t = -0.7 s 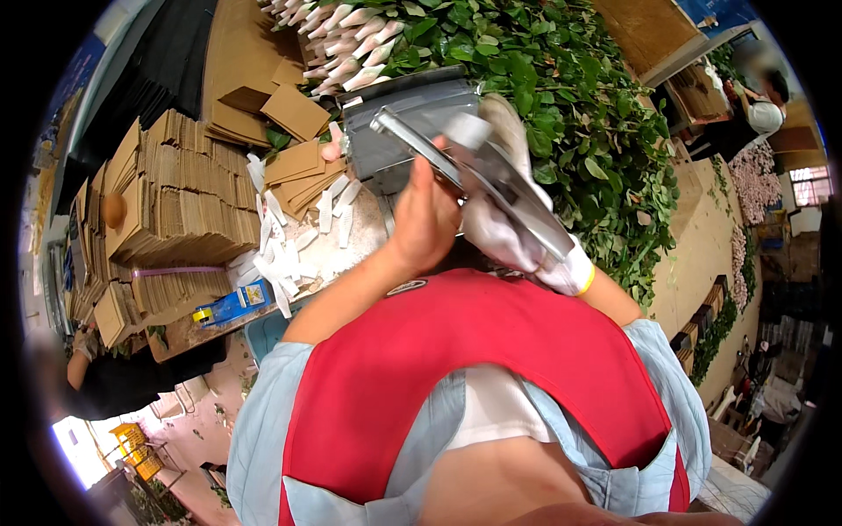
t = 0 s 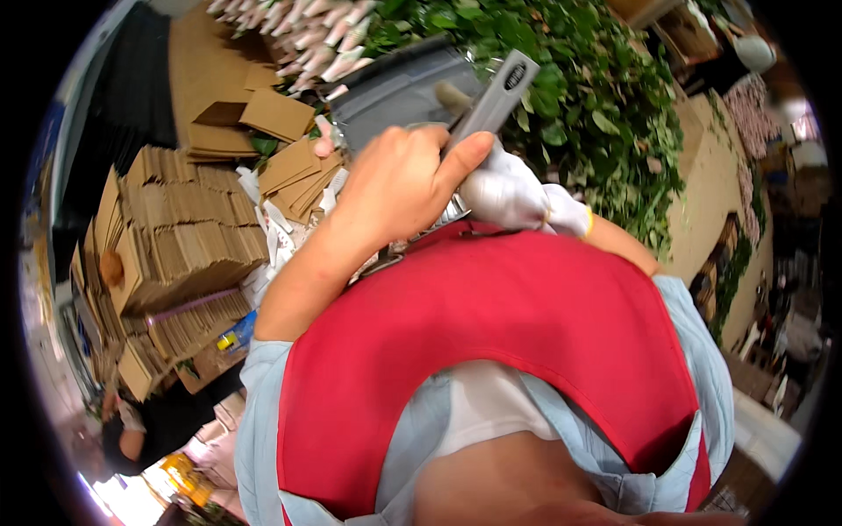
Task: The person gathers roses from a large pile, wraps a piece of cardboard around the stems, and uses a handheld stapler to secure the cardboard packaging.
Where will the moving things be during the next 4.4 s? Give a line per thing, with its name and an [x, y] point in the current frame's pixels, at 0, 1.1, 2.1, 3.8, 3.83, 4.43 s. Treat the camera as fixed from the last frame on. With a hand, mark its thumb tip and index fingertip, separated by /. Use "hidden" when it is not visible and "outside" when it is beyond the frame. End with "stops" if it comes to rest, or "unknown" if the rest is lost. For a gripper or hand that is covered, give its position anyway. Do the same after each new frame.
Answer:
grey metal handheld stapler: [482, 121] [497, 79] [351, 211] hidden hidden [356, 215]
left hand: [483, 146]/[436, 167] [418, 107]/[430, 83] [347, 326]/[324, 319] [443, 51]/[444, 35] [441, 52]/[443, 35] [365, 278]/[368, 276]
right hand: [453, 176]/[441, 104] [519, 90]/[515, 76] [362, 224]/[365, 211] [498, 130]/[495, 147] [496, 133]/[492, 149] [419, 229]/[412, 224]

